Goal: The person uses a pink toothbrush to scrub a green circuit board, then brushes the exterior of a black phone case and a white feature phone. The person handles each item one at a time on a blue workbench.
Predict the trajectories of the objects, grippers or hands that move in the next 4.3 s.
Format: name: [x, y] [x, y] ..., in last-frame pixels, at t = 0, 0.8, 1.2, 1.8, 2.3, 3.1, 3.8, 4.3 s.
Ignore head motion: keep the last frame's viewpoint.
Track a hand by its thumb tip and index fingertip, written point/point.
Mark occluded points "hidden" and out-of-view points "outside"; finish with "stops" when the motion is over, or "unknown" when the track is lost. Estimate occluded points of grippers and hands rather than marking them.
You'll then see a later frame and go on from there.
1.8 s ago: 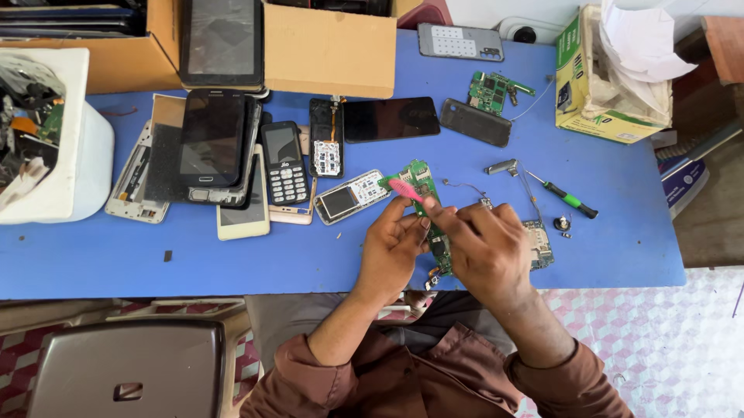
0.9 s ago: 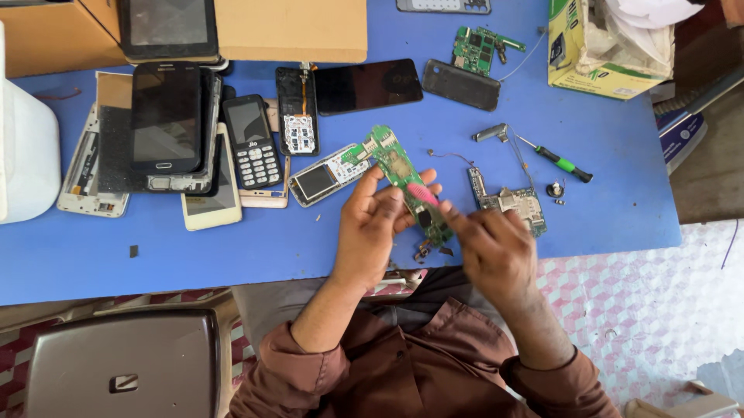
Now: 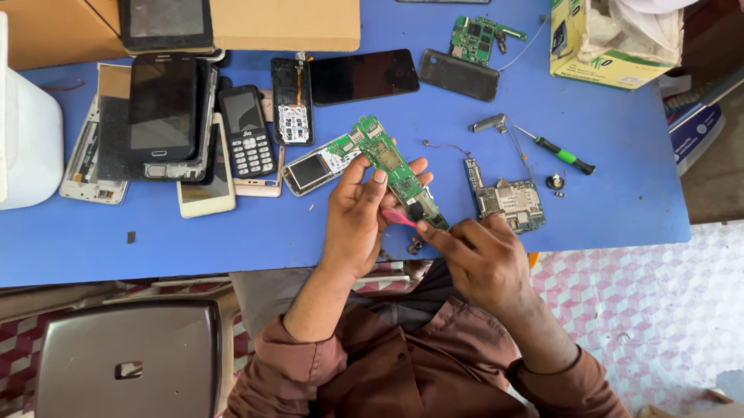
pink toothbrush: [403, 219] [425, 222] [436, 202] [412, 206] [409, 196] [397, 207] [417, 195] [428, 195]
left hand: [379, 165]/[395, 142] [392, 174]/[393, 142] [383, 171]/[382, 142] stops
right hand: [446, 237]/[422, 221] [463, 247]/[443, 228] [464, 226]/[452, 211] [453, 228]/[428, 212] [447, 229]/[427, 209] [439, 232]/[414, 213] [453, 224]/[433, 206] [461, 221]/[441, 205]

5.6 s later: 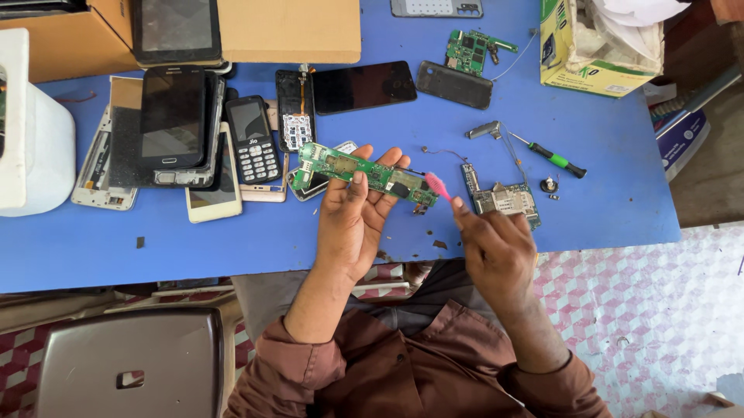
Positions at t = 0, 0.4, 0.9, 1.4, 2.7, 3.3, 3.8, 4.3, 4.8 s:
pink toothbrush: [443, 192] [420, 202] [441, 183] [449, 190] [640, 389] [654, 393] [665, 301] [501, 208] [444, 206]
left hand: [358, 172]/[370, 150] [358, 171]/[368, 150] [352, 170]/[361, 148] [349, 170]/[357, 148] stops
right hand: [461, 222]/[455, 201] [459, 231]/[444, 215] [461, 215]/[452, 198] [469, 219]/[459, 205] [738, 361]/[719, 378] [728, 378]/[722, 400] [571, 292]/[656, 265] [454, 269]/[517, 220] [459, 245]/[460, 220]

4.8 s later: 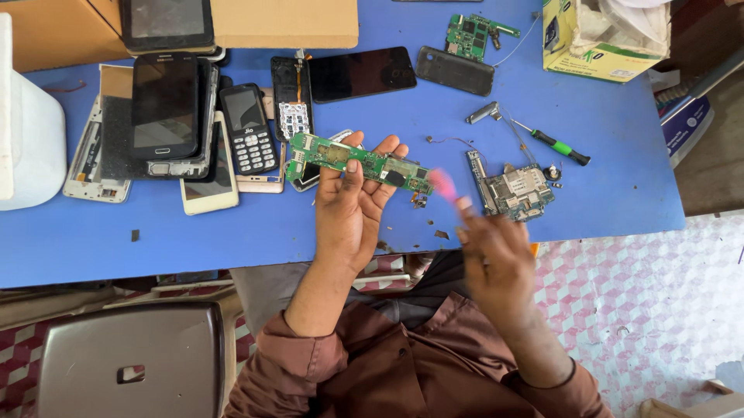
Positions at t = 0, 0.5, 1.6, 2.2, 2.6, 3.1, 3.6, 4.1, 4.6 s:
pink toothbrush: [449, 192] [464, 174] [468, 171] [430, 194] [443, 180] [440, 184] [441, 192] [442, 188] [437, 192]
right hand: [464, 231]/[465, 205] [493, 221]/[476, 193] [501, 212]/[483, 190] [470, 214]/[451, 204] [479, 210]/[460, 192] [476, 213]/[459, 199] [477, 219]/[462, 215] [482, 215]/[467, 216] [478, 214]/[465, 206]

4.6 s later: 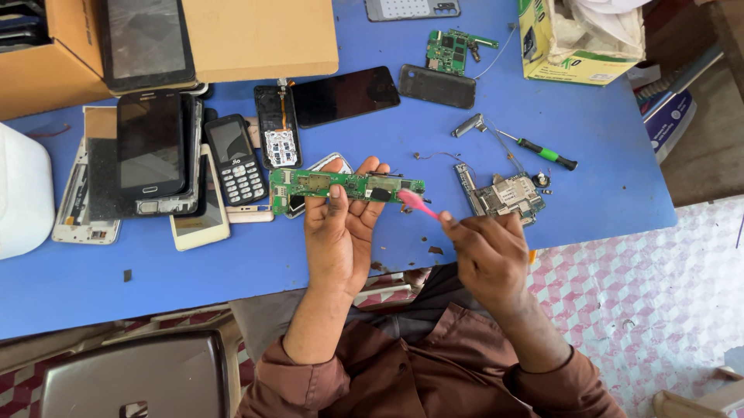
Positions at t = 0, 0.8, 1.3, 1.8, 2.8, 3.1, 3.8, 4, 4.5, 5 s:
pink toothbrush: [422, 207] [422, 205] [447, 184] [428, 196] [417, 214] [431, 206] [422, 213] [423, 213] [447, 187] [450, 175]
right hand: [464, 226]/[450, 219] [459, 227]/[448, 225] [470, 212]/[464, 198] [459, 221]/[448, 221] [452, 236]/[435, 225] [464, 224]/[451, 222] [462, 227]/[446, 222] [462, 226]/[445, 223] [470, 209]/[467, 213] [482, 214]/[472, 200]

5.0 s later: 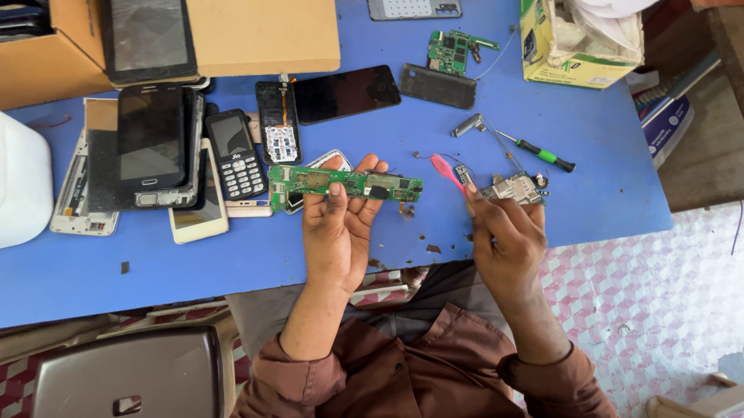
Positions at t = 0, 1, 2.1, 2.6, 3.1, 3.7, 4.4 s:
long green circuit board: [344, 185] [344, 184] [347, 183] [345, 184] [346, 181] [359, 184] [360, 182]
pink toothbrush: [450, 174] [421, 187] [399, 198] [455, 179] [420, 176] [404, 191] [388, 158]
left hand: [335, 184]/[340, 159] [341, 185]/[350, 163] [339, 183]/[348, 161] [336, 183]/[343, 161] [338, 182]/[348, 159] [353, 184]/[368, 158] [357, 185]/[368, 155]
right hand: [481, 212]/[472, 199] [441, 216]/[440, 215] [430, 228]/[423, 213] [477, 212]/[472, 220] [444, 203]/[439, 194] [430, 206]/[428, 213] [423, 185]/[410, 188]

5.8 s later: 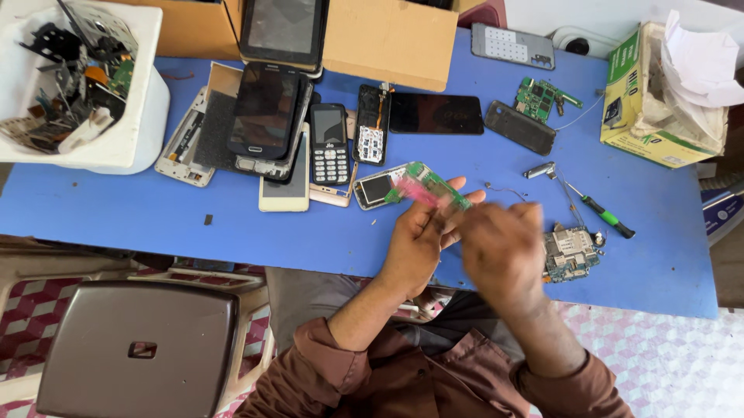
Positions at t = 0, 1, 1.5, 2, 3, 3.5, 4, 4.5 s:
long green circuit board: [444, 192] [448, 205] [441, 204] [438, 203] [437, 202] [428, 195] stops
pink toothbrush: [423, 195] [496, 183] [507, 221] [501, 242] [510, 256] [506, 245] [503, 243] [499, 252]
left hand: [446, 206]/[462, 182] [444, 208]/[458, 186] [435, 204]/[448, 181] [433, 204]/[439, 179] [432, 203]/[439, 177] [431, 198]/[434, 174] stops
right hand: [470, 222]/[452, 213] [528, 218]/[514, 212] [535, 263]/[522, 238] [536, 273]/[527, 262] [537, 283]/[533, 268] [534, 274]/[528, 257] [531, 269]/[525, 261] [529, 275]/[520, 261]

